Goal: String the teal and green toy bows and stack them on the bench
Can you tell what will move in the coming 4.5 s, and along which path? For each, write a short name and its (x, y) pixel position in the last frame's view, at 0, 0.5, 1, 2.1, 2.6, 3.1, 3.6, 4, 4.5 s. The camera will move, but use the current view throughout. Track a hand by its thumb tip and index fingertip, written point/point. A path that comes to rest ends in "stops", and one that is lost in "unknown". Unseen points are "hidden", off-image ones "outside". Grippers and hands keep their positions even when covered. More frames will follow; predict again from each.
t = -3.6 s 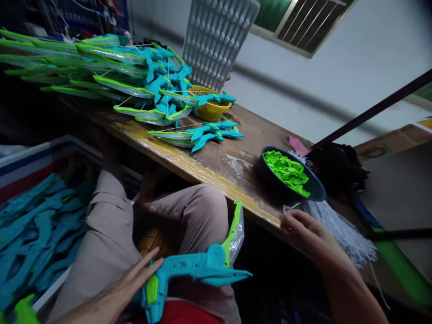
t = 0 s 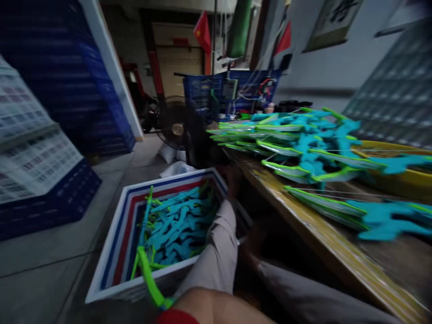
teal and green toy bow: hidden hidden (201, 263) (193, 254) (184, 246) (184, 244) (198, 264) (212, 259) (216, 268)
white bow string: hidden (202, 265) (201, 218) (184, 250) (185, 247) (197, 242) (208, 238) (217, 235) (226, 241)

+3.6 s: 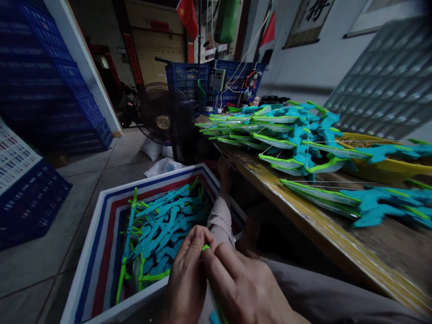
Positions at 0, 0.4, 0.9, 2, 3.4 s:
teal and green toy bow: (213, 302) (227, 285) (233, 297) (250, 306) (248, 315)
white bow string: (222, 262) (232, 255) (240, 259) (255, 260) (253, 270)
left hand: (203, 231)/(210, 240) (218, 241)/(224, 242) (235, 258)/(235, 266) (254, 263)/(247, 275) (253, 270)/(249, 284)
right hand: (212, 269)/(199, 250) (247, 220)/(239, 231) (252, 254)/(248, 268) (262, 264)/(259, 268) (269, 276)/(263, 287)

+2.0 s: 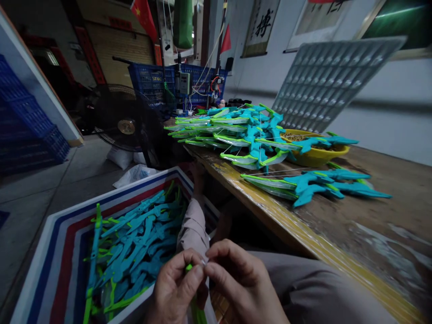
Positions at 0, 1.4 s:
teal and green toy bow: (198, 308) (194, 318)
white bow string: (205, 260) (201, 271)
left hand: (202, 263)/(201, 276) (201, 271)/(201, 285)
right hand: (205, 264)/(207, 267) (213, 273)/(206, 286)

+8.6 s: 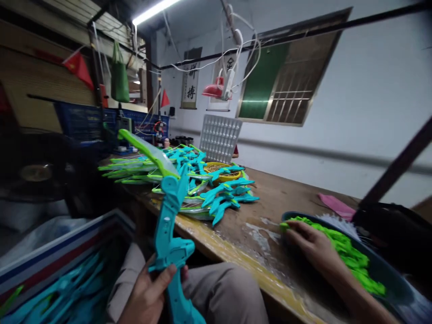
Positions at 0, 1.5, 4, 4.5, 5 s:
teal and green toy bow: hidden (157, 272) hidden hidden outside
small green plastic clip: (285, 225) (169, 289) hidden hidden hidden
right hand: (282, 227)/(282, 231) (167, 302)/(175, 266) (155, 267)/(156, 281) (127, 322)/outside outside

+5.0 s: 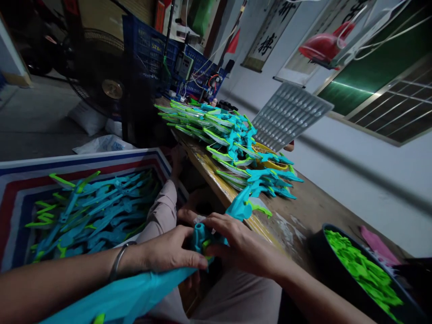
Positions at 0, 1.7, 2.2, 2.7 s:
teal and green toy bow: (196, 248) hidden outside outside
right hand: (208, 252)/(199, 231) outside outside/(273, 307) outside

